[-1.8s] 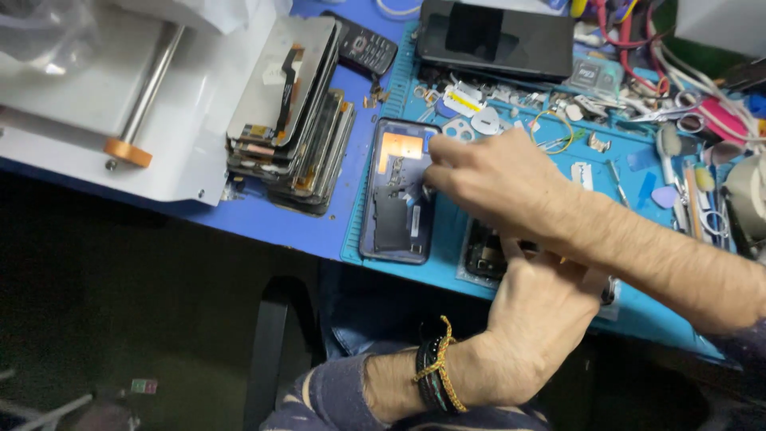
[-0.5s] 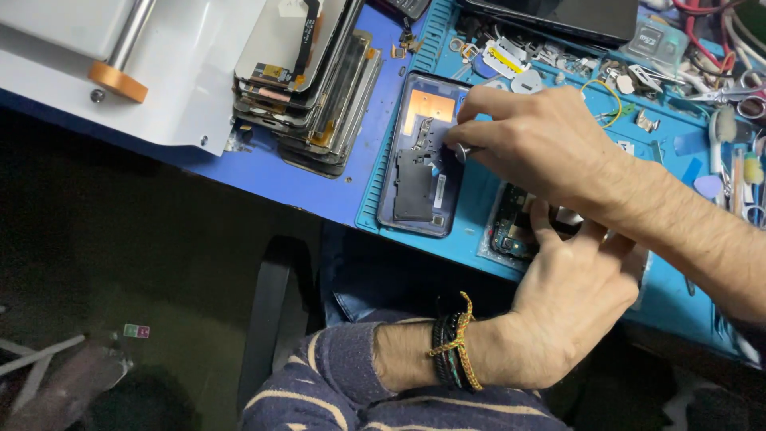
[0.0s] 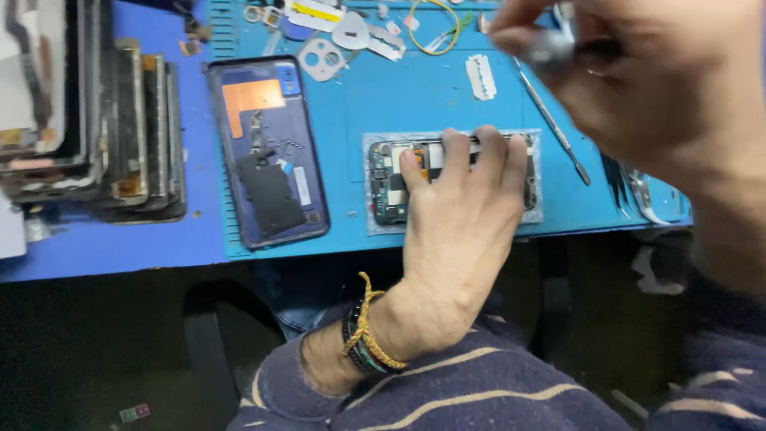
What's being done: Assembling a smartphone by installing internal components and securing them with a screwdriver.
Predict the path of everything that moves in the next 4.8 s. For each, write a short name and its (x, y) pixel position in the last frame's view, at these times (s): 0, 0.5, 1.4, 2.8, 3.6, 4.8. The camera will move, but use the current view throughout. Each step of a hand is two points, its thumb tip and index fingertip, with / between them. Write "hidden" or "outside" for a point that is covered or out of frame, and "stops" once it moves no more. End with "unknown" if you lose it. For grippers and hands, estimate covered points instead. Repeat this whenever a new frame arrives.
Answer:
dark precision screwdriver with silver cap: (586, 50) (602, 214) (698, 169) (629, 155) (639, 161) hidden
tiny screw: hidden hidden (555, 177) (574, 170) (579, 173) hidden
left hand: (500, 190)/(509, 132) (539, 211)/(545, 133) (537, 214)/(540, 133) (533, 214)/(538, 134) (530, 211)/(538, 133) (506, 180)/(494, 139)
right hand: (509, 72)/(504, 50) (577, 182)/(577, 170) (704, 170)/(679, 153) (615, 184)/(695, 136) (613, 177)/(676, 128) unknown

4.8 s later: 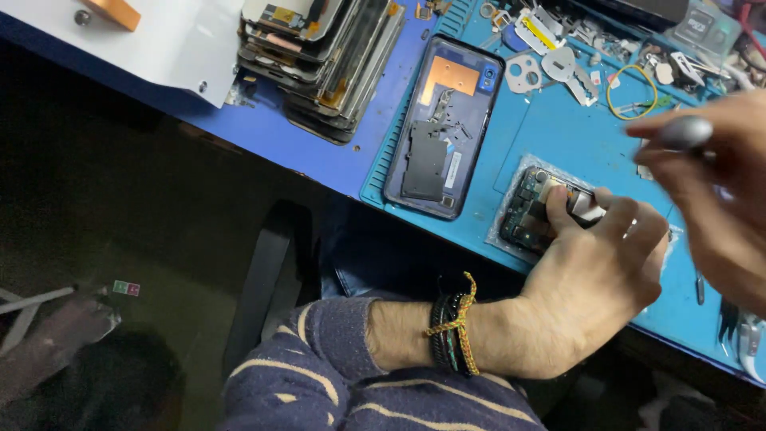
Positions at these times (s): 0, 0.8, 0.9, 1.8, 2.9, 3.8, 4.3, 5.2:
dark precision screwdriver with silver cap: hidden (479, 136) (478, 136) (504, 120) (749, 339) (710, 314) outside outside
left hand: (630, 273)/(637, 233) (629, 283)/(632, 252) (627, 284)/(630, 253) (627, 283)/(619, 259) (664, 319)/(697, 251) (658, 318)/(693, 241) (664, 320)/(696, 240) (662, 322)/(693, 242)

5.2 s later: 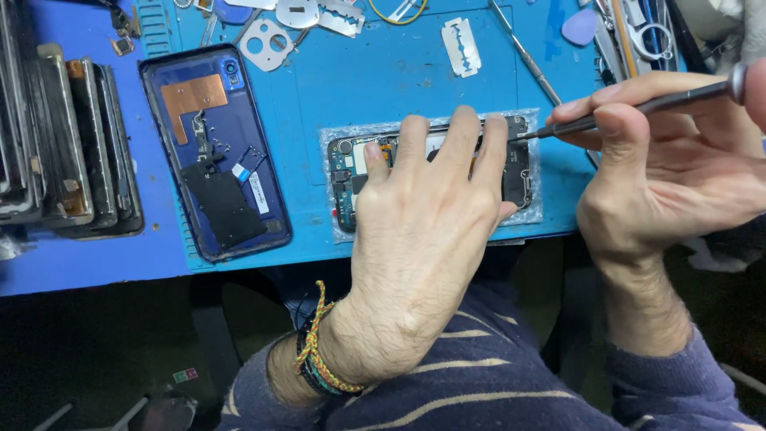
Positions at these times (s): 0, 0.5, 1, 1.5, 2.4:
right hand: (623, 97)/(656, 75) (622, 100)/(637, 91) (630, 104)/(636, 92) (638, 104)/(629, 94) (630, 109)/(627, 96)

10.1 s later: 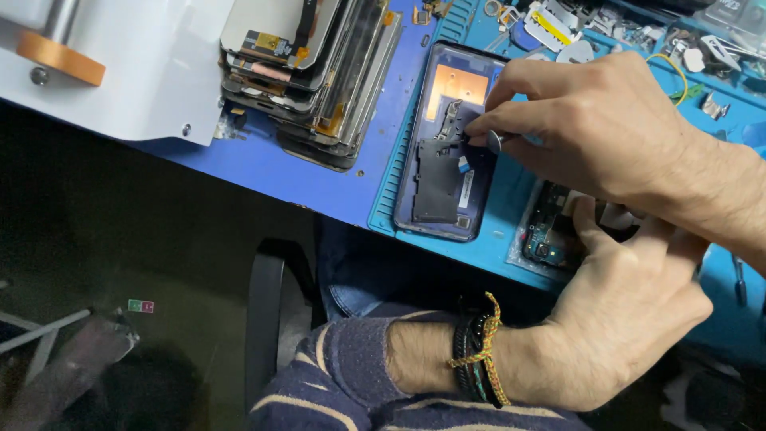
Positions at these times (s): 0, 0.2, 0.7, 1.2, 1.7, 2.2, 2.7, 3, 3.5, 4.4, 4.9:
dark precision screwdriver with silver cap: (503, 140) (496, 146) (672, 171) outside outside (747, 326) outside outside (750, 318) outside outside
tiny screw: hidden hidden hidden hidden outside (745, 273) (750, 277) (753, 279) hidden hidden hidden
left hand: (672, 303)/(666, 279) (678, 306)/(667, 284) (687, 318)/(683, 278) (684, 308)/(727, 257) (685, 345)/(719, 250) (679, 316)/(712, 249) (675, 334)/(712, 253) (681, 333)/(716, 255) (688, 305)/(711, 254) (688, 312)/(733, 263) (687, 306)/(720, 261)
right hand: (514, 147)/(481, 131) (511, 151)/(477, 127) (623, 177)/(626, 148) outside (738, 288)/outside (726, 308)/(731, 273) outside (751, 299)/(742, 277) (741, 315)/(729, 277) (736, 308)/(725, 277) (733, 313)/(720, 278)

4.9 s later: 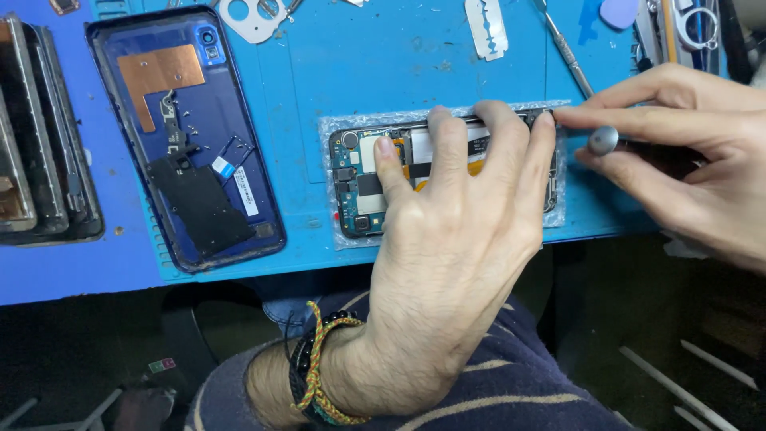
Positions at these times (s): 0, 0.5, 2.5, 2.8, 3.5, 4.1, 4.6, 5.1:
dark precision screwdriver with silver cap: (628, 145) hidden hidden hidden (662, 106) (679, 79) (681, 93) (691, 78)
tiny screw: hidden (558, 116) hidden hidden (561, 118) (566, 120) (569, 126) (571, 129)

